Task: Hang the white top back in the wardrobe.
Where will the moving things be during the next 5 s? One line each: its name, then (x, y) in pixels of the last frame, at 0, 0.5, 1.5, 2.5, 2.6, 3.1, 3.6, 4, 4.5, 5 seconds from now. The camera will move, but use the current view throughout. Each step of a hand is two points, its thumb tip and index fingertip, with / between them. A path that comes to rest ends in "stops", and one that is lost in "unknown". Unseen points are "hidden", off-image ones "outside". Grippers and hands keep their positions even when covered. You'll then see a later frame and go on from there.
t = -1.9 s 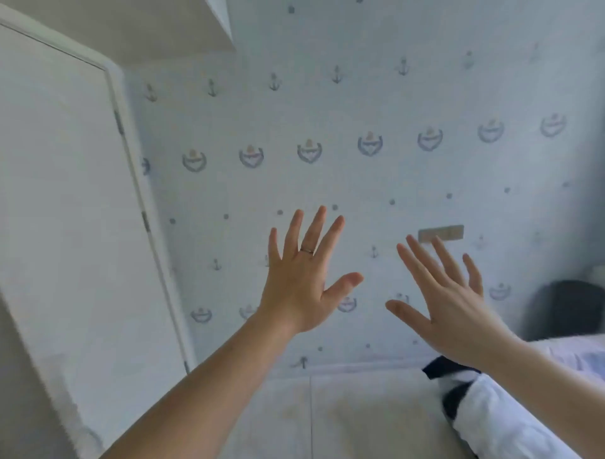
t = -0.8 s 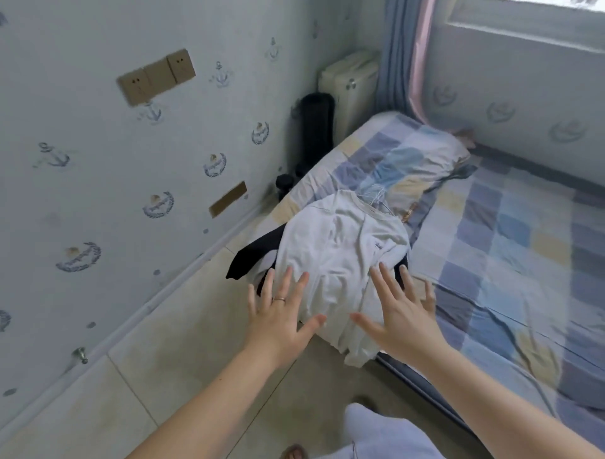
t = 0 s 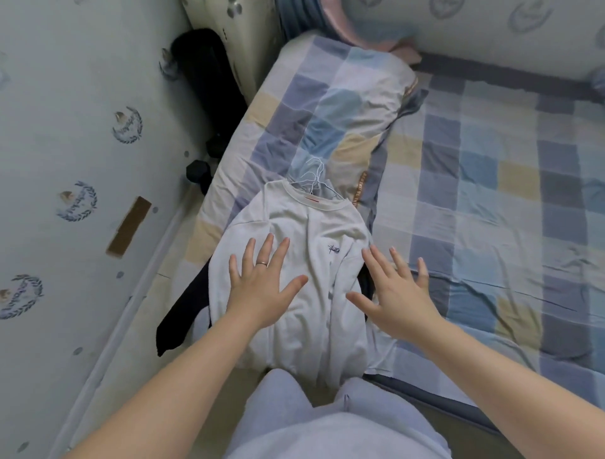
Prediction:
white sweatshirt on a hanger: (302, 270) (302, 270) (295, 267) (303, 354) (294, 375) outside outside outside hidden hidden
left hand: (303, 272)/(285, 235) (282, 226)/(275, 205) (270, 185)/(271, 187) (160, 362)/(164, 364) (139, 407)/(141, 411) outside unknown
right hand: (349, 287)/(365, 244) (323, 233)/(337, 217) (349, 203)/(351, 212) (328, 270)/(337, 279) (317, 293)/(328, 305) outside outside unknown

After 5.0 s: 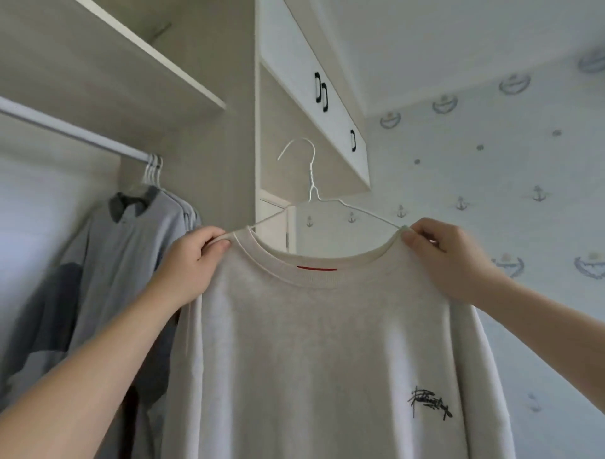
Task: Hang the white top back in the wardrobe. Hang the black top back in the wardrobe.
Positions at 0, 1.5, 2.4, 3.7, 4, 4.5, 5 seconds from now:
white sweatshirt on a hanger: (326, 379) (48, 256) (111, 269) (108, 326) (108, 326) hidden hidden
left hand: (228, 241)/(230, 248) outside/(2, 151) (93, 186)/(92, 172) (173, 232)/(174, 200) (268, 289)/(264, 249) (503, 438)/(479, 382) outside
right hand: (405, 232)/(408, 249) (72, 156)/(74, 167) (111, 222)/(128, 177) (203, 248)/(210, 216) (302, 296)/(306, 259) (532, 454)/(528, 395) outside

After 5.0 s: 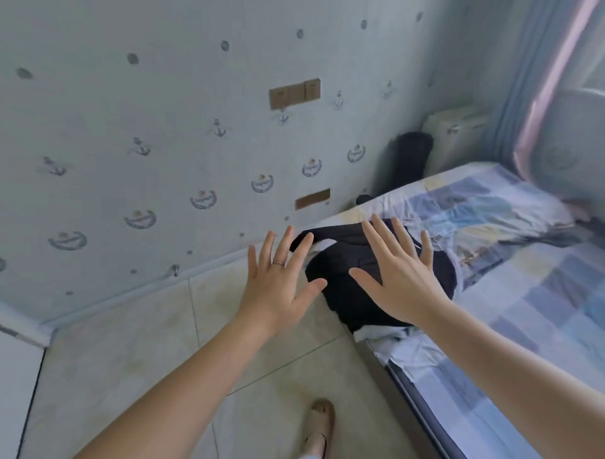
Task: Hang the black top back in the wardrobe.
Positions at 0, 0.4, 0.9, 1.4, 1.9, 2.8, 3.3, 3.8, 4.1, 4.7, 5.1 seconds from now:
black long-sleeved top on a hanger: (364, 279) (364, 279) (364, 279) (364, 279) (364, 279) (384, 283) (391, 258) (373, 239) (351, 242) (275, 295) (256, 371)
left hand: (323, 278)/(310, 233) (360, 223)/(359, 201) (399, 198)/(398, 184) (411, 192)/(411, 184) (402, 220)/(404, 216) (403, 220)/(399, 221) (388, 187)/(387, 190) (331, 177)/(332, 182) (286, 190)/(288, 195) (207, 244)/(210, 248) (125, 338)/(126, 356)
right hand: (352, 265)/(366, 217) (391, 225)/(412, 201) (427, 211)/(446, 198) (447, 202)/(459, 204) (430, 241)/(444, 242) (454, 250)/(453, 255) (458, 213)/(455, 219) (416, 182)/(417, 189) (381, 188)/(380, 195) (336, 234)/(336, 240) (318, 287)/(321, 295)

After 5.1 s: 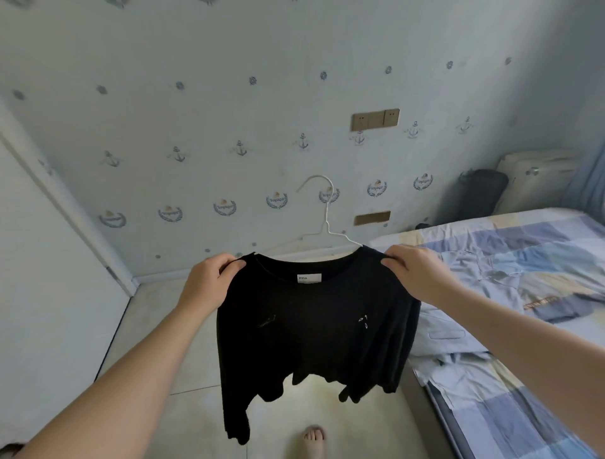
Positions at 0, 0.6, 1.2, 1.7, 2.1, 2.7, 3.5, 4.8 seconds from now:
black long-sleeved top on a hanger: (312, 331) (231, 402) hidden hidden hidden hidden hidden hidden
left hand: (241, 262)/(239, 275) outside unknown
right hand: (385, 257)/(385, 266) (309, 232)/(312, 257) unknown

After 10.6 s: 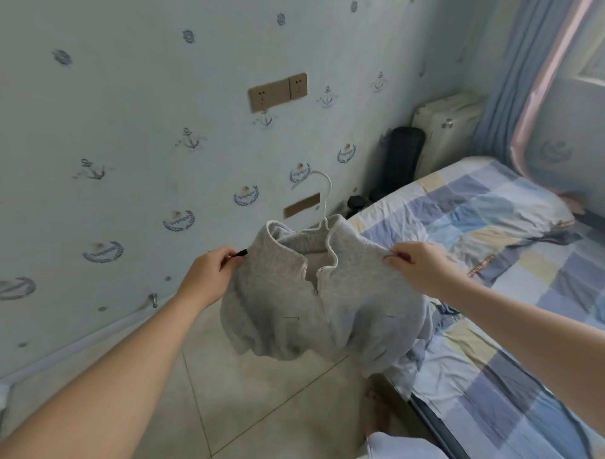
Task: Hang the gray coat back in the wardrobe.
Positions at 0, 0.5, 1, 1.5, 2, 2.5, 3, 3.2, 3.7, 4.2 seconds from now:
gray zip-up coat on a hanger: (321, 308) (282, 406) outside hidden hidden hidden hidden hidden hidden hidden
left hand: (241, 256)/(239, 267) (128, 379)/(133, 387) unknown
right hand: (387, 256)/(388, 264) (346, 331)/(354, 343) outside unknown

